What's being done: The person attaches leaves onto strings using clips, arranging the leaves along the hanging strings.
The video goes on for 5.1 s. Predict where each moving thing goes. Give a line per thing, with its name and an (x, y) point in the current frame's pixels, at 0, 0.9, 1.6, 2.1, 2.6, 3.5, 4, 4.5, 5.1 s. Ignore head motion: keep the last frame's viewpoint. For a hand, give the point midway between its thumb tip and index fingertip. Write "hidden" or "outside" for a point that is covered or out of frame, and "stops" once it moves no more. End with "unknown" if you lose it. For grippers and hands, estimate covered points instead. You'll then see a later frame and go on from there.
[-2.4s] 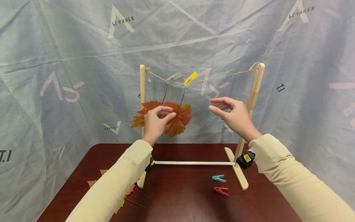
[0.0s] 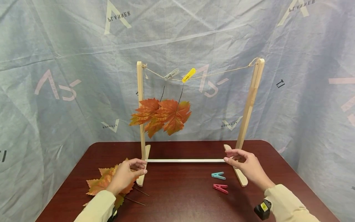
red clothespin: (220, 188) (220, 188) (220, 188) (220, 188) (220, 188) (219, 182) stops
orange maple leaf with green edges: (103, 187) (103, 187) (103, 187) (103, 187) (105, 187) (105, 188) (104, 188) (104, 187) (105, 180)
left hand: (154, 167) (148, 188) (147, 196) (145, 202) (145, 201) (147, 197) (148, 193) (148, 192) (150, 187)
right hand: (231, 155) (229, 172) (229, 185) (228, 188) (227, 189) (226, 183) (226, 182) (226, 180) (226, 177)

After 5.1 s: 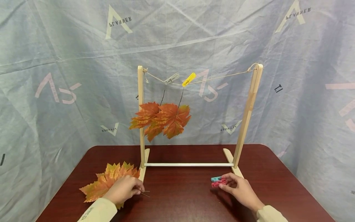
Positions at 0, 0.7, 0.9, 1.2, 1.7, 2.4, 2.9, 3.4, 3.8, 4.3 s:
red clothespin: (219, 183) (220, 177) (220, 174) (219, 171) (218, 168) (218, 161) (219, 157) (219, 148) (220, 142) (220, 134)
orange maple leaf with green edges: (105, 184) (110, 186) (115, 188) (122, 192) (131, 196) (143, 195) (151, 189) (160, 179) (168, 172) (177, 164)
left hand: (149, 192) (152, 186) (154, 183) (156, 180) (161, 177) (170, 167) (175, 160) (181, 152) (189, 143) (195, 134)
right hand: (226, 181) (226, 176) (226, 173) (226, 170) (224, 168) (225, 159) (225, 156) (227, 147) (227, 141) (229, 134)

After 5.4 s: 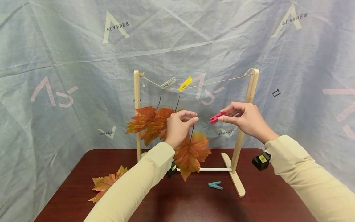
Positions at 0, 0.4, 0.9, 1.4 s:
red clothespin: (217, 118) (216, 108) (215, 93) (212, 81)
orange maple leaf with green edges: (191, 152) (196, 144) (198, 137) (201, 129)
left hand: (204, 116) (206, 108) (208, 102) (209, 94)
right hand: (226, 117) (225, 107) (223, 92) (221, 80)

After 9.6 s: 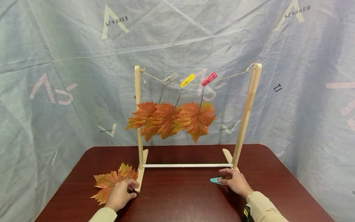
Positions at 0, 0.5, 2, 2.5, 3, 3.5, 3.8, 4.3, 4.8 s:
light blue clothespin: (216, 181) (217, 181) (214, 177) (214, 176) (213, 171) (214, 167) (216, 164) (216, 161) (217, 155)
yellow-orange maple leaf: (113, 183) (113, 183) (111, 184) (113, 182) (116, 185) (126, 190) (132, 194) (140, 195) (151, 191)
left hand: (144, 190) (144, 194) (146, 192) (149, 190) (153, 185) (159, 179) (161, 176) (166, 170) (174, 161)
right hand: (225, 176) (223, 181) (222, 178) (222, 175) (221, 170) (221, 165) (222, 163) (222, 157) (224, 154)

